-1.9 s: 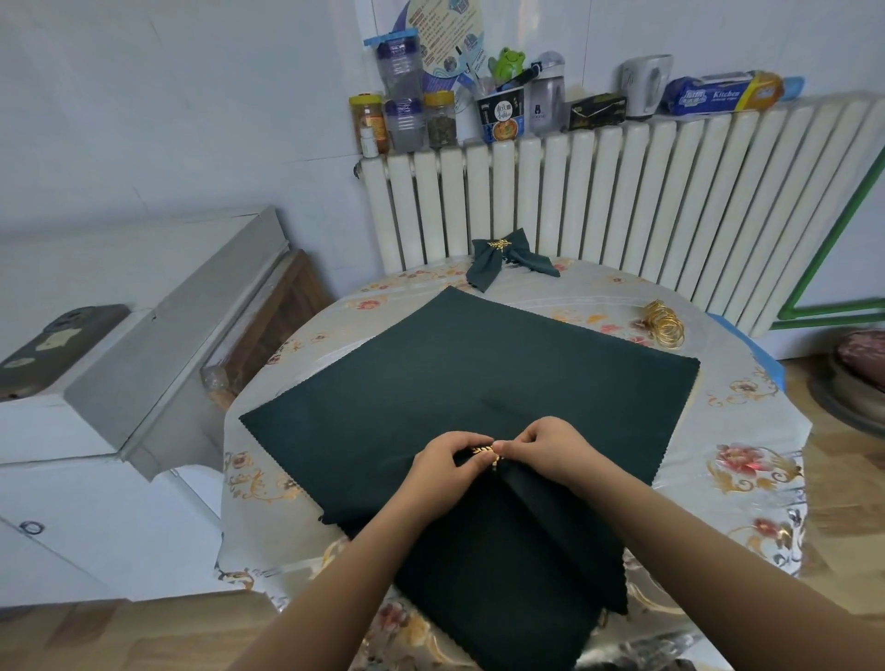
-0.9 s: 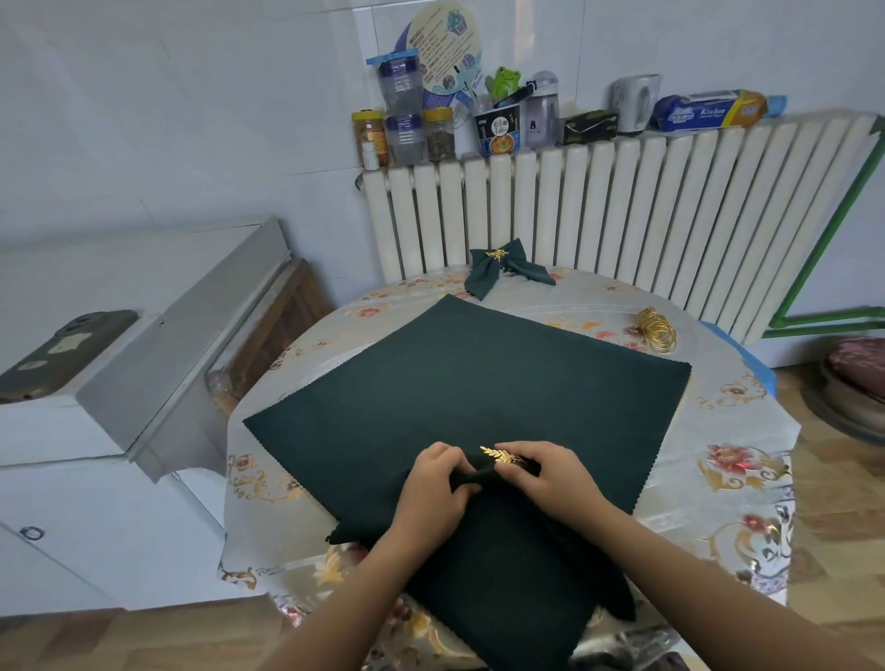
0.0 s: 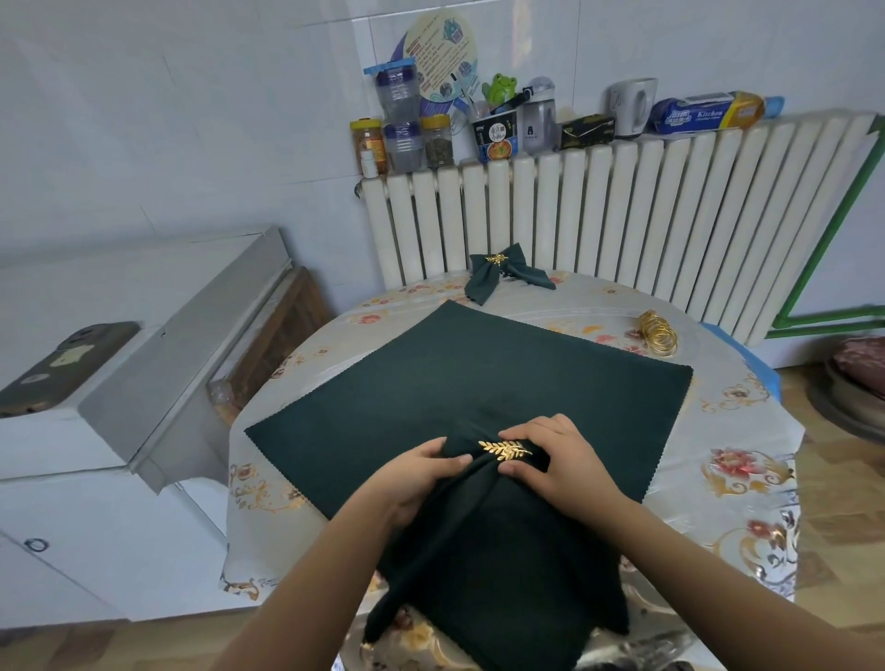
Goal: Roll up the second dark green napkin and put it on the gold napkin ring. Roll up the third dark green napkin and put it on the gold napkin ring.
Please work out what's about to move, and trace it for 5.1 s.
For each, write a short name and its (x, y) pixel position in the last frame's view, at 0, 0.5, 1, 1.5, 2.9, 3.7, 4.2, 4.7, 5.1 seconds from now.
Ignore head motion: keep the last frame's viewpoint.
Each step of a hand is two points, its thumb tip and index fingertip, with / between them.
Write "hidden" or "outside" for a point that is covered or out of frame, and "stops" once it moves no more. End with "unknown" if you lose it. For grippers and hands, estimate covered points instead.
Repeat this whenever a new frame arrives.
dark green napkin: (487, 473) (496, 476) (499, 450) (503, 427) (506, 289) (494, 275) (502, 273) stops
gold leaf napkin ring: (505, 450) (506, 452) (490, 423) (501, 402) (503, 277) (501, 260) stops
dark green napkin: (473, 401) (473, 401) (473, 401) (473, 401) (473, 401) (473, 401) (473, 401) (473, 401) (476, 441)
left hand: (476, 464)/(480, 450) (485, 454)/(487, 452) (479, 450)/(478, 435) (467, 407)/(474, 407) (481, 277)/(481, 271) (477, 273)/(477, 264) (463, 388)/(462, 375) (463, 531)/(453, 479) (460, 502)/(452, 497)
right hand: (497, 461)/(496, 432) (502, 467)/(496, 434) (541, 396)/(533, 426) (545, 388)/(533, 380) (527, 263)/(526, 260) (512, 266)/(504, 249) (487, 383)/(474, 365) (515, 531)/(490, 455) (511, 499)/(522, 490)

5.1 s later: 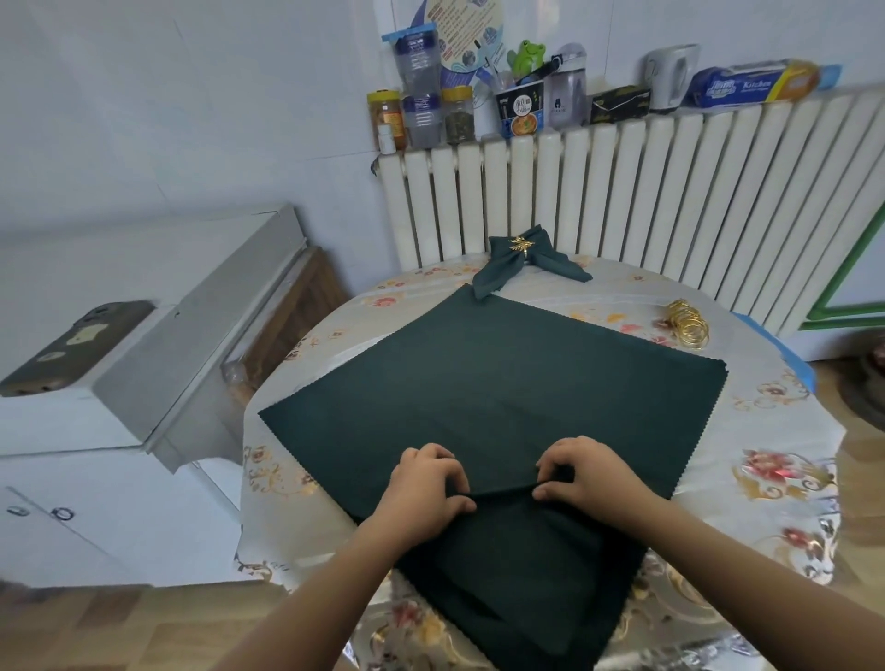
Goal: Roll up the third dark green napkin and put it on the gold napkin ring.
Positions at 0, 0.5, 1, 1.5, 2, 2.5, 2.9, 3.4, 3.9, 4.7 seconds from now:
dark green napkin: (498, 443) (503, 464) (507, 472) (499, 492) (494, 494) (493, 491) (492, 487) (491, 490) stops
left hand: (475, 495)/(467, 491) (454, 437)/(447, 434) (495, 486)/(495, 475) (474, 402)/(466, 408) (459, 336)/(451, 343) (463, 329)/(460, 330) (457, 332)/(457, 329) (460, 327)/(460, 323) (461, 341)/(465, 343) (463, 361)/(473, 355)
right hand: (529, 495)/(541, 486) (554, 434)/(551, 432) (519, 482)/(521, 472) (504, 373)/(518, 397) (494, 334)/(499, 334) (486, 320)/(489, 328) (478, 336)/(485, 332) (485, 327)/(483, 320) (486, 334)/(487, 337) (483, 359)/(477, 355)

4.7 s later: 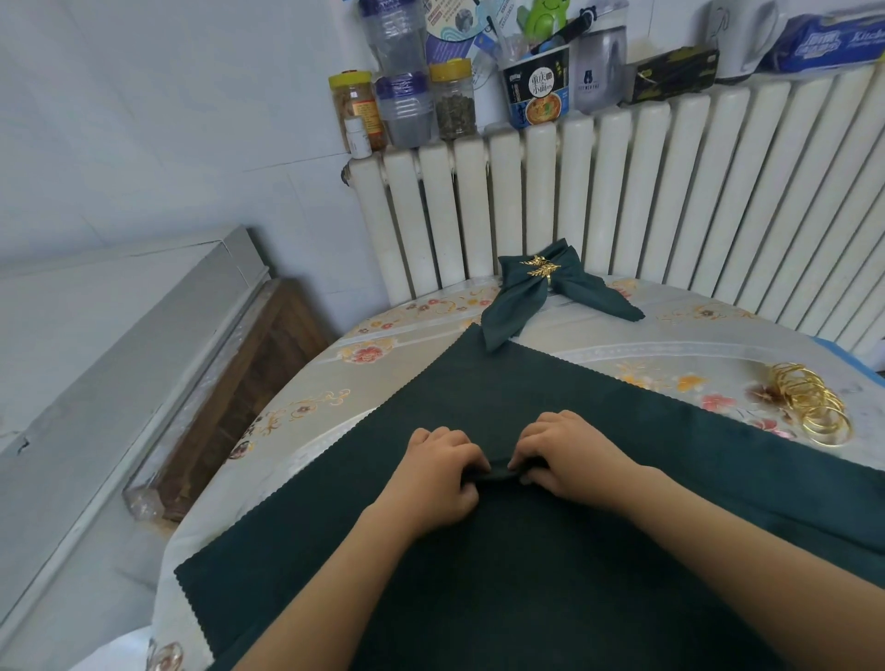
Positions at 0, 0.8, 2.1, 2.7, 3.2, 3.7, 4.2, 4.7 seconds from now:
dark green napkin: (512, 574) (512, 584) (535, 626) (542, 627) outside outside outside outside
left hand: (479, 473)/(492, 459) (485, 483)/(484, 473) (496, 597)/(487, 588) (506, 604)/(477, 553) outside/(490, 658) outside/(527, 616) outside/(430, 639) outside
right hand: (507, 469)/(498, 457) (526, 482)/(524, 466) (559, 583)/(570, 565) (563, 572)/(556, 518) (595, 655)/(609, 630) outside outside outside/(450, 645)

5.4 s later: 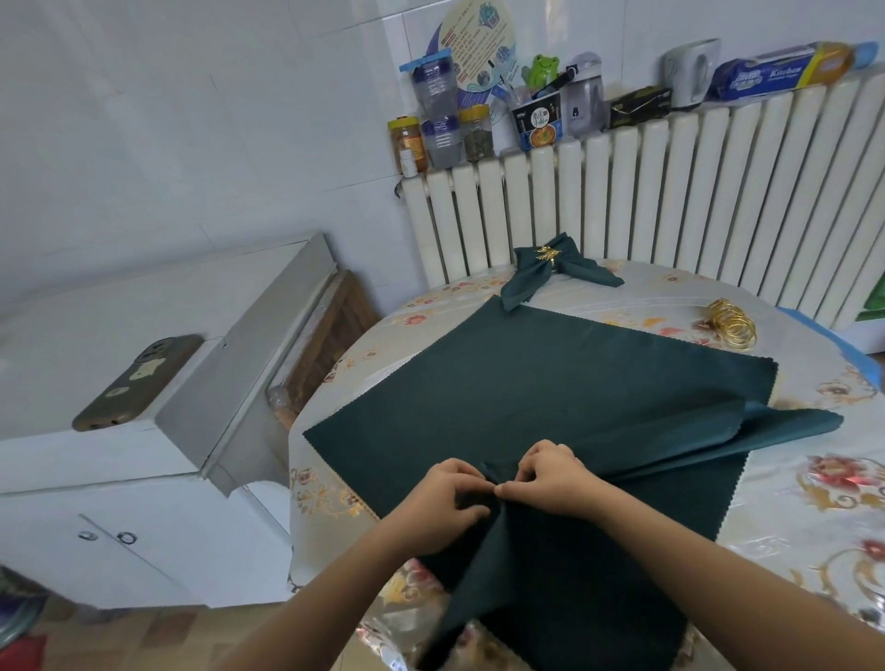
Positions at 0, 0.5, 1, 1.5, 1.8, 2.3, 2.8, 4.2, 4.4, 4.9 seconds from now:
dark green napkin: (519, 484) (554, 482) (559, 478) (590, 471) (592, 469) (560, 498) (552, 494) (538, 478) stops
left hand: (488, 502)/(501, 484) (511, 496)/(512, 453) (529, 478)/(528, 466) (565, 485)/(570, 458) (568, 483)/(574, 453) (556, 479)/(554, 478) (540, 493)/(520, 484) (518, 476)/(529, 433) (518, 469)/(524, 429) (528, 467)/(531, 435)
right hand: (492, 484)/(509, 493) (531, 482)/(546, 477) (550, 483)/(560, 460) (583, 453)/(589, 431) (587, 453)/(620, 439) (561, 457)/(566, 450) (554, 451)/(545, 444) (565, 468)/(534, 448) (566, 471)/(541, 466) (555, 490)/(540, 467)

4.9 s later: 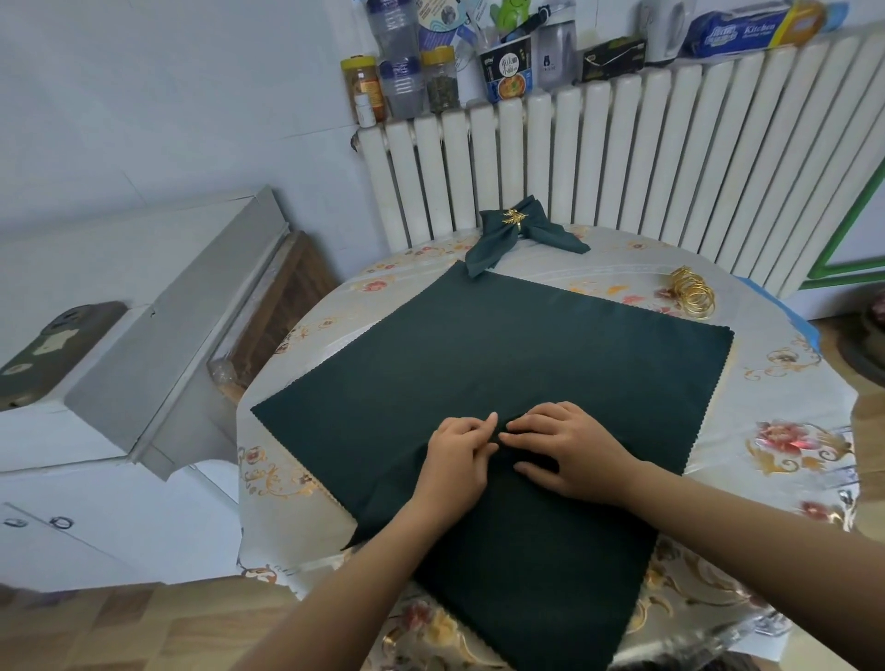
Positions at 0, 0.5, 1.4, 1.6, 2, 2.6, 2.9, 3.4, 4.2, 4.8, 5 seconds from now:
dark green napkin: (501, 454) (506, 458) (555, 368) (569, 345) (582, 330) (570, 335) (540, 339) (526, 363) (537, 396) (551, 418) (558, 442)
gold leaf napkin ring: hidden hidden hidden hidden (699, 300) (699, 302) (684, 317) (645, 349) (634, 404) (587, 416) (591, 437)
left hand: (489, 439)/(493, 406) (508, 463)/(497, 437) (538, 376)/(534, 355) (549, 360)/(550, 334) (559, 343)/(562, 317) (548, 344)/(547, 324) (520, 348)/(509, 335) (506, 368)/(494, 353) (509, 400)/(509, 369) (540, 431)/(537, 405) (544, 454)/(544, 435)
right hand: (516, 461)/(501, 439) (515, 455)/(504, 443) (631, 337)/(625, 327) (655, 313)/(658, 304) (680, 301)/(719, 292) (682, 299)/(704, 282) (675, 328)/(689, 304) (628, 367)/(635, 320) (621, 435)/(599, 389) (570, 439)/(562, 396) (577, 469)/(562, 421)

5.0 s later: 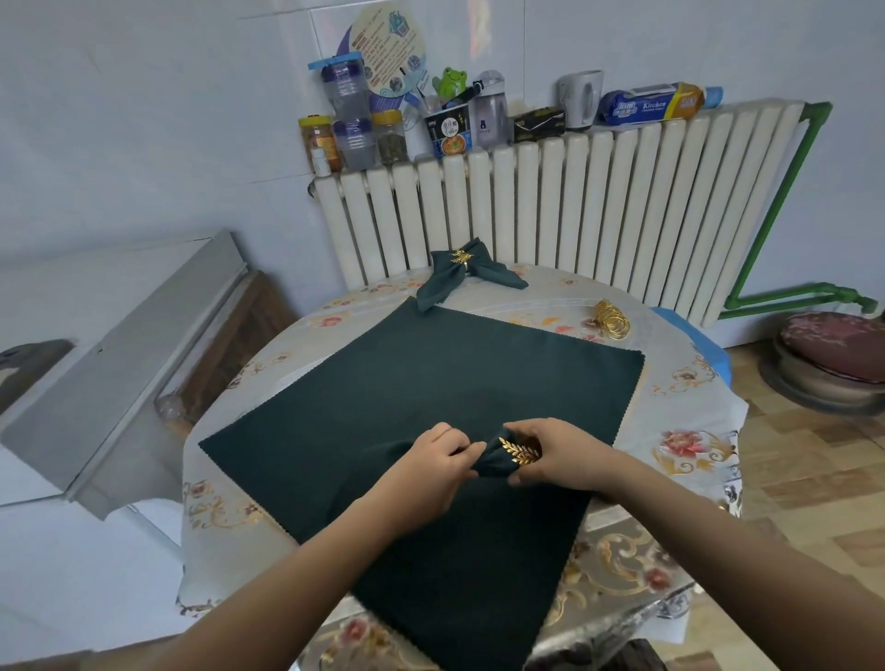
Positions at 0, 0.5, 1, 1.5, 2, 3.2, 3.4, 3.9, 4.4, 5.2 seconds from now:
dark green napkin: (489, 458) (486, 480) (479, 485) (484, 487) (482, 487) (448, 492) (447, 492) (465, 503) (466, 497) (467, 453)
gold leaf napkin ring: (519, 451) (508, 471) (501, 478) (497, 480) (457, 479) (448, 471) (449, 469) (450, 488) (448, 477) (457, 427)
left hand: (475, 469)/(478, 452) (476, 485)/(487, 444) (482, 497)/(494, 464) (511, 498)/(506, 462) (466, 500)/(466, 465) (442, 503)/(436, 496) (446, 514)/(442, 496) (462, 497)/(458, 455) (466, 493)/(462, 467) (447, 448)/(421, 416)
right hand: (506, 481)/(494, 439) (501, 495)/(500, 470) (497, 505)/(486, 435) (508, 498)/(513, 466) (506, 496)/(510, 467) (442, 473)/(442, 461) (444, 466)/(445, 458) (473, 517)/(463, 477) (470, 523)/(490, 524) (494, 414)/(491, 422)

